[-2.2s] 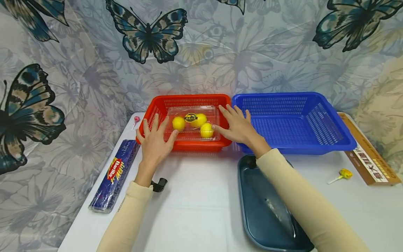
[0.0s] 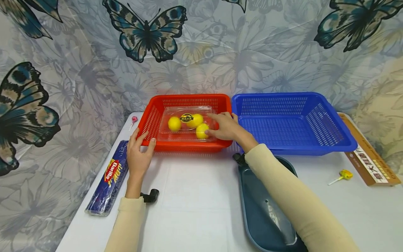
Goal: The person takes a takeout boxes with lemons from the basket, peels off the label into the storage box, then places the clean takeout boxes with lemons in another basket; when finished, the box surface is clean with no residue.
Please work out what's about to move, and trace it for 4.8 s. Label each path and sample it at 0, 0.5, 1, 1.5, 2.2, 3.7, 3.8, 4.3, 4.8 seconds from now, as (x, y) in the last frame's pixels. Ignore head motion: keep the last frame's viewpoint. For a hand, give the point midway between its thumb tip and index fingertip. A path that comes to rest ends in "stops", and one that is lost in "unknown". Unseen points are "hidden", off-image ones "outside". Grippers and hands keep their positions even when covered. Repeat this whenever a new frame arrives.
right hand: (212, 123) (210, 114) (211, 109) (209, 115) (207, 110) (205, 114) (205, 114) (205, 112) (206, 109)

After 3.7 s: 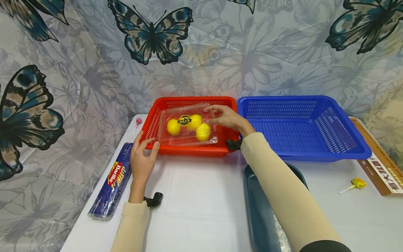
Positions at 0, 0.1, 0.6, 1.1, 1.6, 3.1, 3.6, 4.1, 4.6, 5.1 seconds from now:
clear plastic takeout box with lemons: (187, 125) (187, 125) (188, 125) (189, 124) (191, 115) (207, 130) (198, 152) (202, 171) (203, 184) (202, 187)
round black and gold label sticker: (184, 120) (185, 120) (186, 121) (186, 120) (190, 108) (208, 122) (198, 144) (200, 167) (200, 178) (200, 180)
right hand: (210, 117) (210, 117) (210, 115) (212, 112) (218, 103) (248, 118) (239, 139) (240, 161) (237, 173) (234, 178)

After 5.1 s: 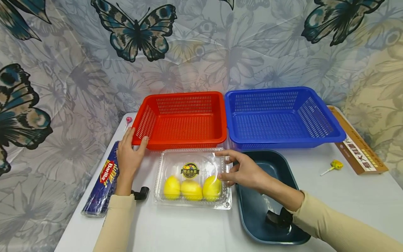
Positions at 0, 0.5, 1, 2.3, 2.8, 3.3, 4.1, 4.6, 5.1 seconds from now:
round black and gold label sticker: (190, 171) (190, 171) (189, 169) (189, 169) (189, 169) (189, 169) (189, 169) (192, 170) (205, 159)
right hand: (222, 167) (222, 167) (222, 165) (197, 163) (194, 168) (194, 169) (195, 172) (195, 167) (209, 156)

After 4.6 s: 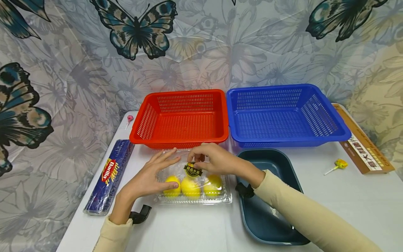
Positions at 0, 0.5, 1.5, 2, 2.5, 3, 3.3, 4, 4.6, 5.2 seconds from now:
round black and gold label sticker: (193, 169) (206, 158) (247, 164) (249, 169) (250, 176) stops
right hand: (196, 166) (210, 155) (252, 160) (253, 165) (254, 173) (254, 174) (257, 173) (272, 159) (299, 139) (325, 127)

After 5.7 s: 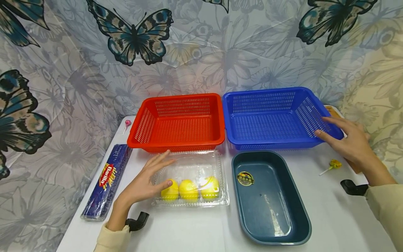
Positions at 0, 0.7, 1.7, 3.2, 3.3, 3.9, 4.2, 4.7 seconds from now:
clear plastic takeout box with lemons: (190, 178) (190, 178) (190, 179) (193, 179) (195, 175) (217, 128) (229, 117) (245, 106)
left hand: (179, 172) (172, 168) (170, 168) (169, 161) (169, 156) (190, 112) (204, 102) (221, 92)

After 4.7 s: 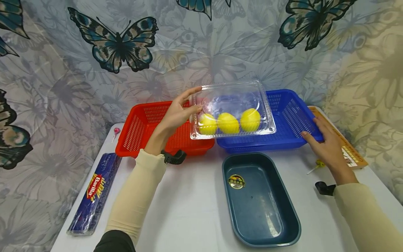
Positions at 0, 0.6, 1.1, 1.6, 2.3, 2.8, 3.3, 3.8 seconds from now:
clear plastic takeout box with lemons: (231, 110) (246, 105) (253, 104) (256, 111) (259, 115) stops
left hand: (207, 97) (226, 92) (235, 92) (242, 99) (247, 105) stops

